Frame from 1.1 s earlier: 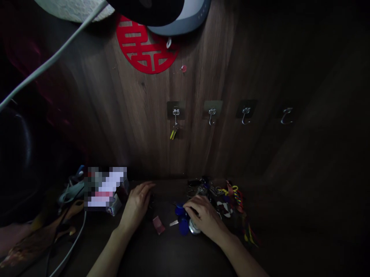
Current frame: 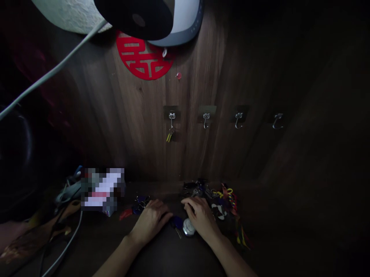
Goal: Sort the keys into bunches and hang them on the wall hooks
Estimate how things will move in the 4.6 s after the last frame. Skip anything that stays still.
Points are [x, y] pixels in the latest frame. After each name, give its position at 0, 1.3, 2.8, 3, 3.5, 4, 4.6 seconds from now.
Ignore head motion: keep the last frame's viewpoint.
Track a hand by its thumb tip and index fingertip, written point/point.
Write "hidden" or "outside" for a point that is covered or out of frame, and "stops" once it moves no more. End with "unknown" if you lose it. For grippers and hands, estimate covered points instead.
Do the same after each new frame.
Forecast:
keychain with metal clasp and reddish-brown tag: hidden [151, 212] [189, 191] [190, 187] [188, 181] [181, 193] [190, 179]
key ring with red tag: [128, 212] hidden [163, 218] [166, 211] [157, 199] [157, 196] [155, 201]
left hand: [171, 213]/[170, 218] [151, 187]/[150, 191] [169, 205]/[176, 203] [166, 201]/[173, 207] [164, 198]/[165, 200] [158, 194]/[158, 199] [161, 201]/[161, 190]
right hand: [188, 204]/[181, 204] [185, 204]/[178, 204] [196, 184]/[192, 181] [197, 177]/[195, 174] [194, 171]/[191, 169] [191, 181]/[186, 179] [191, 165]/[186, 163]

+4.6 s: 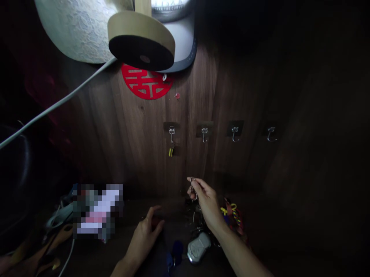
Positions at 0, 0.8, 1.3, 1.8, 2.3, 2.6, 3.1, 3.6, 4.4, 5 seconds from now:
keychain with metal clasp and reddish-brown tag: [193, 197] [170, 158] [172, 159] [205, 151] [203, 160] [200, 158] [207, 158] stops
key ring with red tag: [156, 222] [156, 217] hidden hidden hidden hidden [157, 216] [168, 211] [190, 216] [185, 223]
left hand: [163, 222]/[162, 209] [160, 220]/[162, 213] [159, 220]/[162, 213] [160, 220]/[163, 214] [160, 220]/[163, 215] [160, 221]/[163, 215] [162, 215]/[162, 208] [166, 206]/[164, 201] [172, 211]/[172, 207] [181, 218]/[182, 221]
right hand: [193, 181]/[188, 178] [172, 146]/[177, 146] [172, 146]/[176, 147] [206, 144]/[211, 145] [203, 145]/[207, 147] [204, 153]/[208, 152] [205, 189]/[205, 188] [183, 221]/[179, 217] [196, 207]/[195, 212] [189, 214]/[186, 220]

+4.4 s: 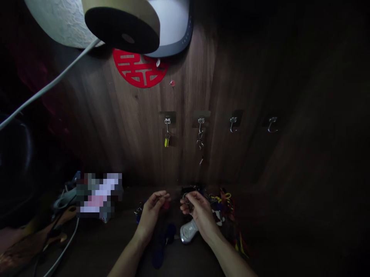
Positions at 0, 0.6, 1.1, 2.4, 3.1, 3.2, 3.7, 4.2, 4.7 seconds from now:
key ring with red tag: [183, 202] [177, 208] [174, 206] [204, 158] [200, 149] stops
left hand: [165, 197]/[166, 194] [173, 203]/[174, 206] [171, 199]/[170, 207] [178, 213]/[181, 217] [177, 214]/[180, 217] [177, 214]/[180, 217] [177, 214]/[181, 217] [176, 215]/[181, 217] [163, 204]/[167, 201]
right hand: [188, 194]/[188, 198] [180, 199]/[178, 206] [179, 201]/[177, 205] [211, 147]/[210, 150] [206, 134]/[206, 137] [206, 135]/[205, 138] [208, 150]/[205, 151] [191, 199]/[189, 202] [188, 216]/[184, 220]

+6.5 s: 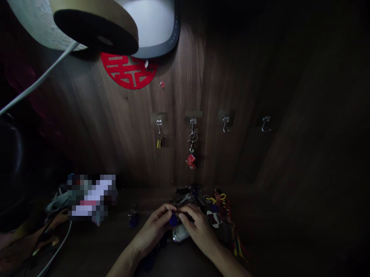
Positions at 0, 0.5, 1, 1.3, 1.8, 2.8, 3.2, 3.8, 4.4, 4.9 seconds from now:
small key ring with blue fob: [173, 219] [177, 217] [177, 219] [176, 218] [186, 200] [194, 140] [193, 143] stops
left hand: [172, 212]/[176, 212] [175, 214]/[179, 212] [176, 212]/[176, 219] [176, 211]/[175, 220] [171, 209]/[173, 217] [174, 218]/[178, 222] [174, 218]/[177, 222] [174, 218]/[178, 222] [171, 217]/[175, 220] [133, 207]/[129, 210]
right hand: [181, 214]/[177, 215] [184, 213]/[183, 217] [183, 212]/[181, 217] [180, 211]/[180, 217] [188, 192]/[189, 198] [197, 134]/[196, 137] [195, 137]/[195, 141] [194, 169]/[194, 173] [190, 203]/[191, 209] [190, 205]/[190, 212]

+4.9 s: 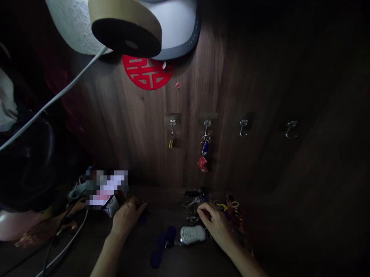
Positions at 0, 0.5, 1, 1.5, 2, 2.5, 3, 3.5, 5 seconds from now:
blue fob keychain with metal clasp: [142, 215] [152, 217] [152, 217] [163, 206] [181, 210] [186, 216] [186, 228] [189, 220] [210, 151]
left hand: [143, 203]/[140, 206] [149, 205]/[149, 209] [154, 213]/[152, 215] [163, 195]/[164, 200] [179, 205]/[180, 210] [185, 210]/[181, 212] [183, 210]/[182, 210] [175, 202]/[176, 205] [173, 207]/[174, 212]
right hand: [200, 209]/[199, 216] [200, 209]/[199, 216] [200, 210]/[199, 216] [199, 210]/[198, 216] [194, 213]/[190, 210] [187, 216]/[187, 219] [185, 217]/[186, 226] [190, 213]/[188, 218] [210, 141]/[208, 146]

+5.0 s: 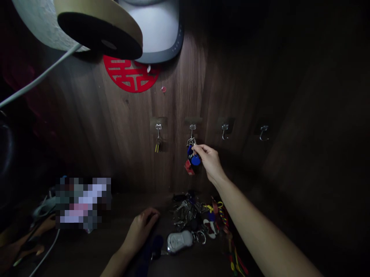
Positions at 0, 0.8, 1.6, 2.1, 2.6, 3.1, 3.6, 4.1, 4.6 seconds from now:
key bunch with several blue fobs: [153, 252] [153, 252] [153, 252] [144, 264] [148, 250] [155, 231] [167, 239] [172, 239] [173, 231]
left hand: [159, 214]/[161, 219] [158, 215]/[160, 219] [156, 222]/[159, 223] [147, 261]/[158, 248] [155, 230]/[155, 234] [158, 217]/[154, 221] [166, 223]/[165, 231] [169, 228]/[175, 221] [177, 244]/[171, 210]
right hand: [194, 145]/[193, 149] [197, 167]/[193, 166] [183, 218]/[179, 219] [182, 223]/[176, 223] [182, 221]/[176, 221] [180, 222]/[174, 219] [176, 228]/[169, 220] [177, 224]/[175, 229] [180, 217]/[179, 223]

